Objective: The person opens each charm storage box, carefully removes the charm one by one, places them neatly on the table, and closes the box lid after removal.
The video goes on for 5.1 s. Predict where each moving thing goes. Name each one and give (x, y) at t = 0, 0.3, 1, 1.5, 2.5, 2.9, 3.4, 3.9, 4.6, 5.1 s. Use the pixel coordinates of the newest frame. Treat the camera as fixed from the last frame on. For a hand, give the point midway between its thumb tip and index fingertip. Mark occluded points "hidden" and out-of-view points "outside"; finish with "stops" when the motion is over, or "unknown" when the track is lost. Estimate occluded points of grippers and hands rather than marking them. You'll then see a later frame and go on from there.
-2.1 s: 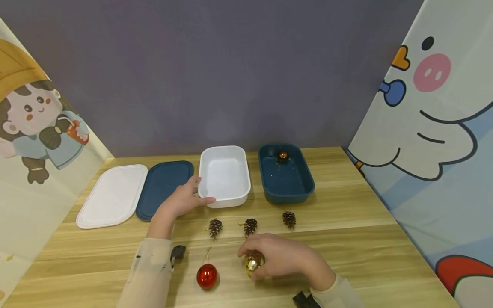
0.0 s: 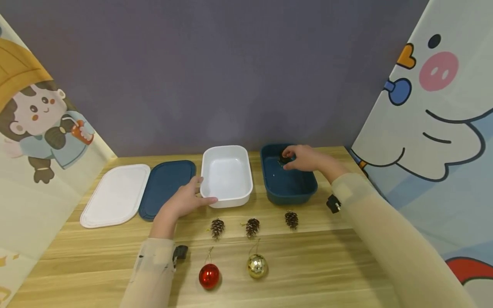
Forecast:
bronze ball ornament: (284, 158) (284, 158) (283, 158) (281, 157) (283, 163) (286, 161) (284, 150) (281, 169) (291, 216) (295, 239)
right hand: (285, 162) (286, 158) (284, 158) (284, 160) (283, 168) (284, 164) (282, 152) (280, 172) (289, 219) (291, 244)

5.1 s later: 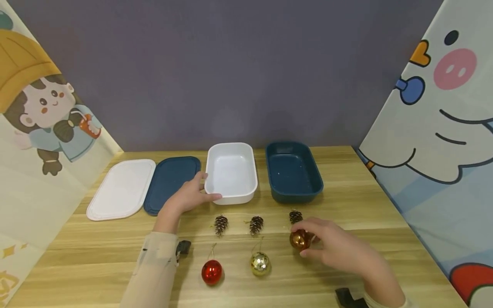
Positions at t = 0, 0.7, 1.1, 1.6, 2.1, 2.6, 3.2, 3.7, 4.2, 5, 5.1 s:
bronze ball ornament: (300, 240) (301, 256) (302, 254) (302, 254) (300, 257) (300, 257) (299, 257) (299, 258) (299, 258) hidden hidden
left hand: (214, 184) (214, 185) (214, 185) (214, 184) (214, 184) (214, 184) (214, 184) (214, 184) (213, 181) (164, 200) (159, 203)
right hand: (296, 244) (298, 265) (298, 261) (297, 262) (297, 265) (297, 263) (296, 257) (293, 229) (266, 208) (187, 214) (179, 219)

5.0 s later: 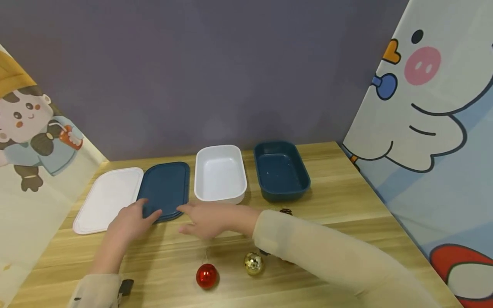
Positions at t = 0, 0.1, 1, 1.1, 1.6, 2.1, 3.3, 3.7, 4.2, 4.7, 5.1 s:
dark blue box lid: (163, 191) (163, 191) (163, 195) (164, 198) (162, 199) (164, 199) (150, 188) (154, 179) (181, 169) (206, 166) (224, 166)
left hand: (153, 207) (149, 210) (153, 231) (152, 233) (143, 227) (142, 226) (122, 218) (124, 211) (150, 199) (179, 190) (202, 183)
right hand: (178, 220) (170, 225) (171, 235) (172, 236) (177, 227) (181, 236) (175, 217) (179, 207) (209, 190) (231, 192) (225, 196)

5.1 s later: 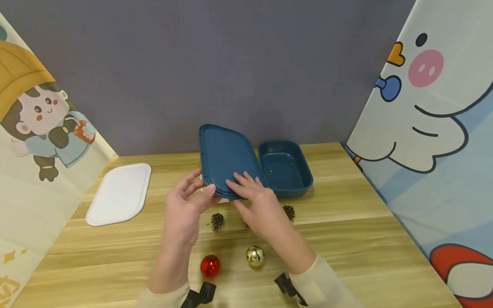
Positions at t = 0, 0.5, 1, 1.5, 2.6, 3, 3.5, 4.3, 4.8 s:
dark blue box lid: (230, 161) (233, 158) (237, 154) (238, 153) (270, 156) (279, 157) (284, 167) stops
left hand: (209, 176) (227, 180) (227, 182) (218, 179) (249, 175) (261, 174) (272, 185) stops
right hand: (230, 190) (259, 174) (271, 166) (274, 171) (293, 172) (300, 172) (305, 176) stops

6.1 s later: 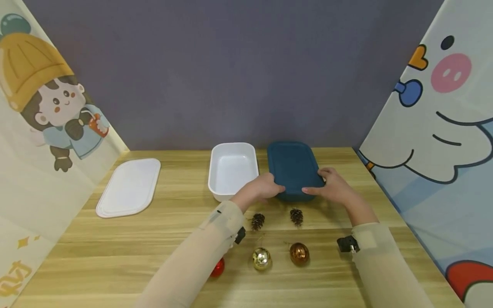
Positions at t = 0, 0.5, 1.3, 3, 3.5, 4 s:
white box lid: (129, 187) (129, 187) (129, 187) hidden hidden (144, 193)
left hand: (282, 183) (282, 187) (251, 167) unknown
right hand: (314, 180) (314, 179) (297, 165) (171, 198) (171, 206) (173, 210)

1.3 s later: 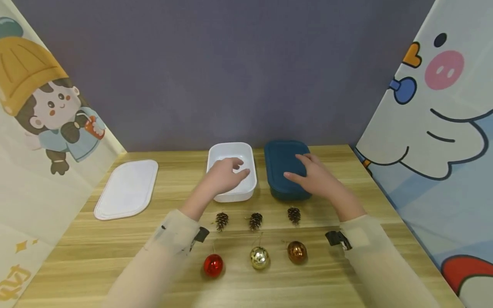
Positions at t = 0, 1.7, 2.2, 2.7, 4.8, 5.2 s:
white box lid: (127, 189) hidden hidden (142, 194) (143, 173) (169, 165)
right hand: (293, 164) (169, 200) (169, 207) (170, 211) (177, 169) (198, 141)

